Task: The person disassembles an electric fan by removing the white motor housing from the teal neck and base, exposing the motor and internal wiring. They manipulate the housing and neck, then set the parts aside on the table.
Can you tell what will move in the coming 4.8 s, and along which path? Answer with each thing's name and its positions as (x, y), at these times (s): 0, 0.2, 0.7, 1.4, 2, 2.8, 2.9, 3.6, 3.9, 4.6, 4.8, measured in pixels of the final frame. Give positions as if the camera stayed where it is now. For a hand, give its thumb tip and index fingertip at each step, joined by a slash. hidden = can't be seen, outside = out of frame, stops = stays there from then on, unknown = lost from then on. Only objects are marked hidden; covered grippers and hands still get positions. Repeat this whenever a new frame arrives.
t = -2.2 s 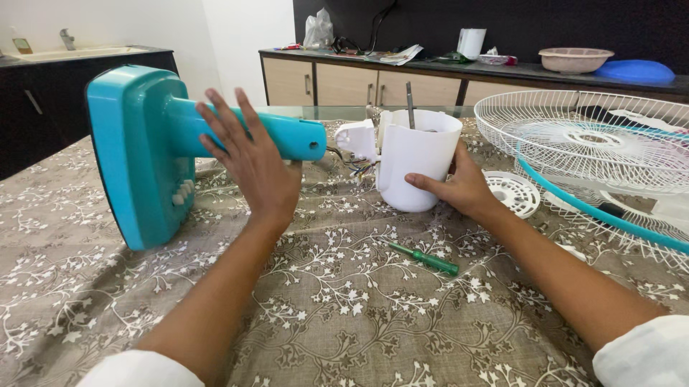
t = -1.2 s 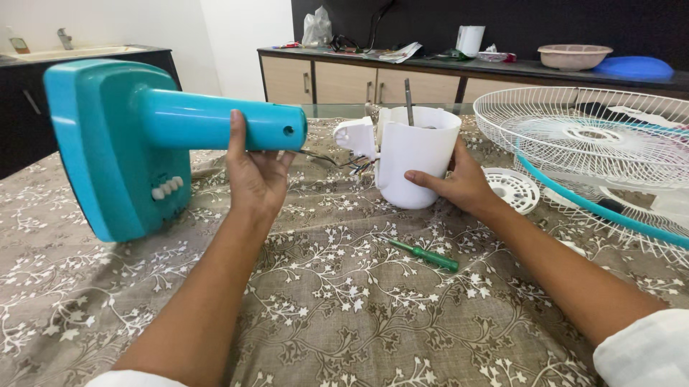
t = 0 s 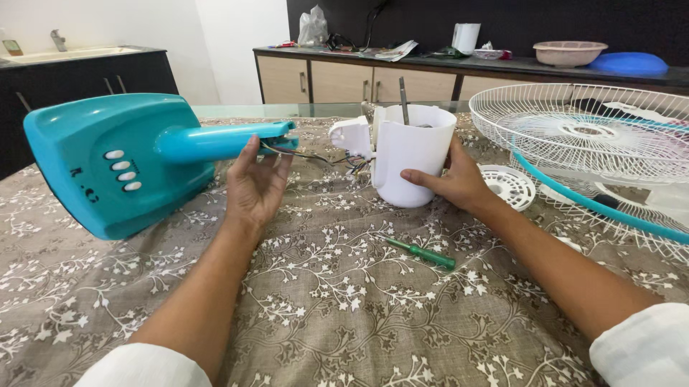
teal fan base with neck: (149, 157) (149, 160) (153, 156) (171, 144) (167, 147) (169, 145) (166, 146) (159, 150) (162, 148) (167, 146) (177, 143)
left hand: (257, 138)/(261, 135) (279, 137)/(281, 138) (293, 145)/(276, 159) (284, 144)/(290, 152) (282, 139)/(289, 148) (283, 143)/(290, 148) (283, 142)/(288, 148) (278, 142)/(286, 149) (281, 141)/(290, 146) (282, 133)/(298, 138) (286, 135)/(301, 142)
right hand: (406, 178)/(427, 133) (407, 178)/(426, 133) (408, 178)/(428, 134) (408, 178)/(428, 133) (402, 177)/(432, 124) (352, 184)/(350, 176) (338, 191)/(331, 176) (333, 201)/(323, 169) (327, 218)/(321, 182) (373, 156)/(373, 150) (413, 136)/(423, 109)

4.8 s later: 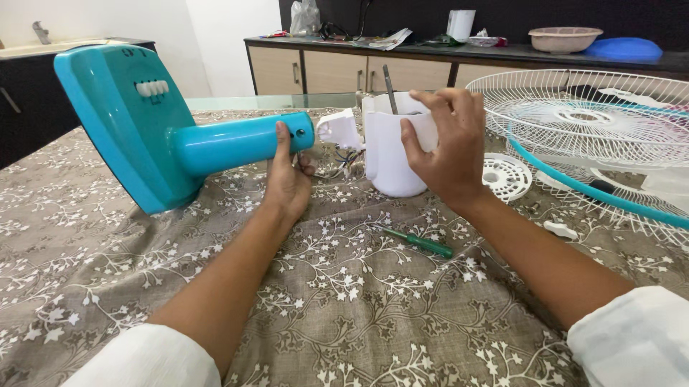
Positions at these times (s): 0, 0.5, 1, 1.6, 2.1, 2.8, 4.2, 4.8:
left hand: (278, 126)/(293, 133) (282, 124)/(297, 134) (281, 122)/(300, 139) (286, 127)/(305, 141) (293, 131)/(307, 142) (291, 125)/(303, 142) (295, 123)/(302, 141) (297, 120)/(308, 131)
right hand: (406, 123)/(416, 96) (387, 164)/(453, 85) (388, 163)/(452, 88) (385, 159)/(449, 89) (386, 156)/(446, 87) (388, 161)/(443, 90) (393, 161)/(418, 114) (394, 165)/(424, 111)

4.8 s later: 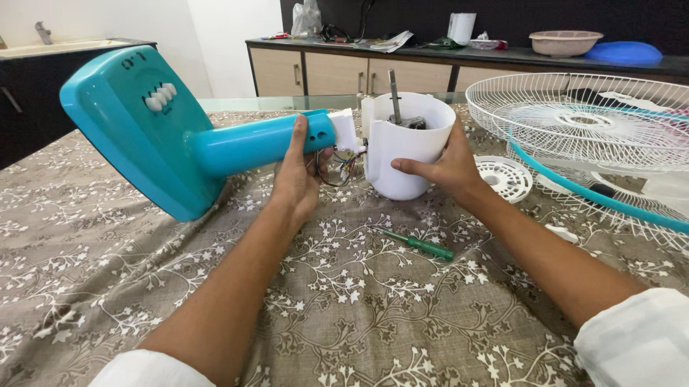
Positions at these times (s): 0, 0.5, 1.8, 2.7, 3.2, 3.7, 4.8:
teal fan base with neck: (178, 141) (174, 139) (220, 120) (220, 122) (219, 123) (217, 122) (209, 120)
white fan motor housing: (405, 145) (405, 144) (401, 141) (394, 157) (391, 158) (400, 142) (453, 100)
left hand: (300, 121)/(310, 132) (288, 115)/(300, 127) (271, 124)/(290, 135) (264, 131)/(298, 138) (264, 131)/(297, 139) (258, 127)/(292, 134) (285, 125)/(293, 129)
right hand: (396, 166)/(427, 112) (396, 162)/(429, 110) (395, 172)/(423, 111) (387, 193)/(409, 117) (388, 194)/(407, 122) (394, 175)/(427, 110) (421, 135)/(479, 81)

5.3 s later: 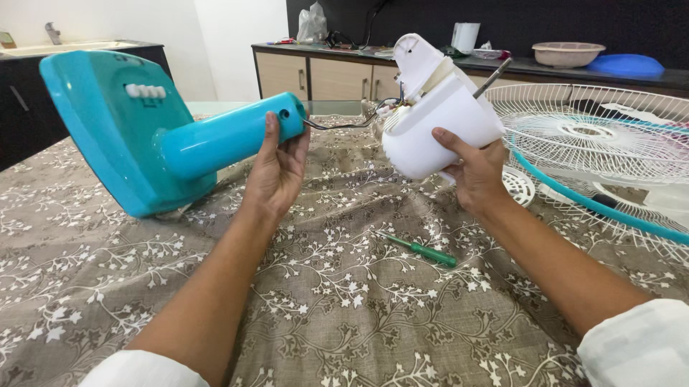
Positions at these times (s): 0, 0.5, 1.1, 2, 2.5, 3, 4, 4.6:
teal fan base with neck: (157, 140) (150, 146) (174, 128) (166, 113) (168, 117) (165, 114) (181, 116) (179, 125)
white fan motor housing: (439, 120) (436, 128) (416, 152) (414, 163) (412, 166) (413, 161) (416, 158) (413, 164)
left hand: (273, 119)/(284, 118) (278, 120)/(290, 120) (301, 124)/(306, 125) (312, 129)/(310, 122) (318, 129)/(312, 123) (312, 128)/(314, 123) (310, 128)/(308, 127) (290, 122)/(302, 124)
right hand: (439, 134)/(457, 114) (447, 132)/(455, 123) (422, 153)/(426, 139) (418, 160)/(420, 142) (414, 164)/(420, 141) (415, 159)/(424, 139) (421, 154)/(427, 143) (418, 159)/(419, 142)

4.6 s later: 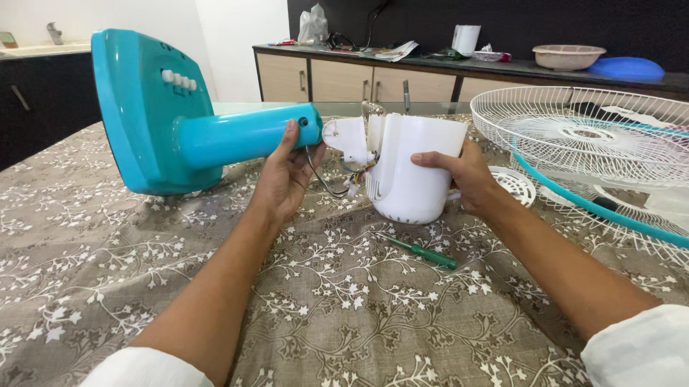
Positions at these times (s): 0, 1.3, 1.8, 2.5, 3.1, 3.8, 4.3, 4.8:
teal fan base with neck: (181, 127) (182, 99) (186, 95) (174, 114) (184, 131) (164, 128) (171, 148) (168, 151)
white fan motor housing: (415, 167) (417, 167) (418, 167) (411, 167) (405, 167) (411, 158) (410, 152) (405, 153)
left hand: (291, 124)/(303, 126) (306, 137)/(303, 128) (306, 141)/(301, 133) (318, 131)/(306, 126) (313, 133)/(317, 133) (315, 138)/(318, 133) (317, 151)/(319, 140) (282, 124)/(286, 147)
right hand: (420, 161)/(420, 145) (420, 164)/(423, 142) (422, 163)/(427, 143) (415, 161)/(421, 145) (408, 164)/(410, 149) (404, 179)/(417, 132) (400, 187)/(421, 124) (395, 189)/(420, 125)

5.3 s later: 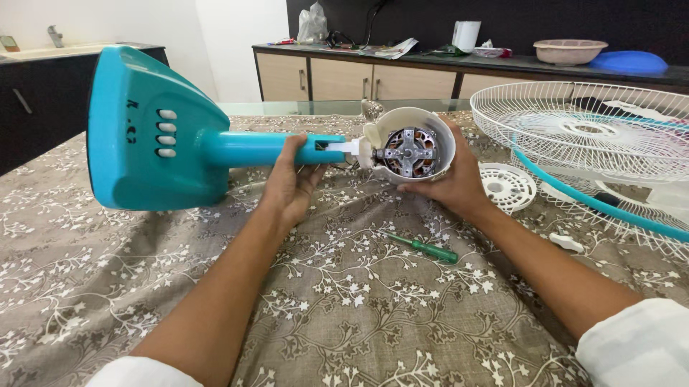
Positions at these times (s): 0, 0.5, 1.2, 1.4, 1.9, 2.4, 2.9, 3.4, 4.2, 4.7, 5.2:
teal fan base with neck: (189, 142) (197, 173) (199, 173) (201, 172) (201, 173) (201, 166) (206, 162) (210, 157) (188, 140) (196, 138) (195, 146)
white fan motor housing: (410, 147) (404, 161) (403, 162) (402, 161) (403, 162) (402, 161) (401, 161) (403, 160) (402, 128) (396, 133) (386, 158)
left hand: (302, 137)/(304, 143) (312, 152)/(312, 156) (317, 151)/(328, 167) (326, 154)/(335, 167) (316, 149)/(333, 171) (322, 155)/(335, 169) (335, 162)/(336, 170) (350, 163)/(342, 172) (346, 151)/(335, 144) (344, 150)/(340, 146) (337, 158)/(334, 160)
right hand: (399, 192)/(426, 120) (416, 185)/(424, 138) (405, 195)/(417, 133) (403, 186)/(419, 133) (410, 181)/(415, 131) (413, 182)/(414, 134) (410, 184)/(415, 131) (411, 184)/(416, 132) (412, 167)/(428, 115) (413, 162)/(427, 117) (401, 186)/(406, 139)

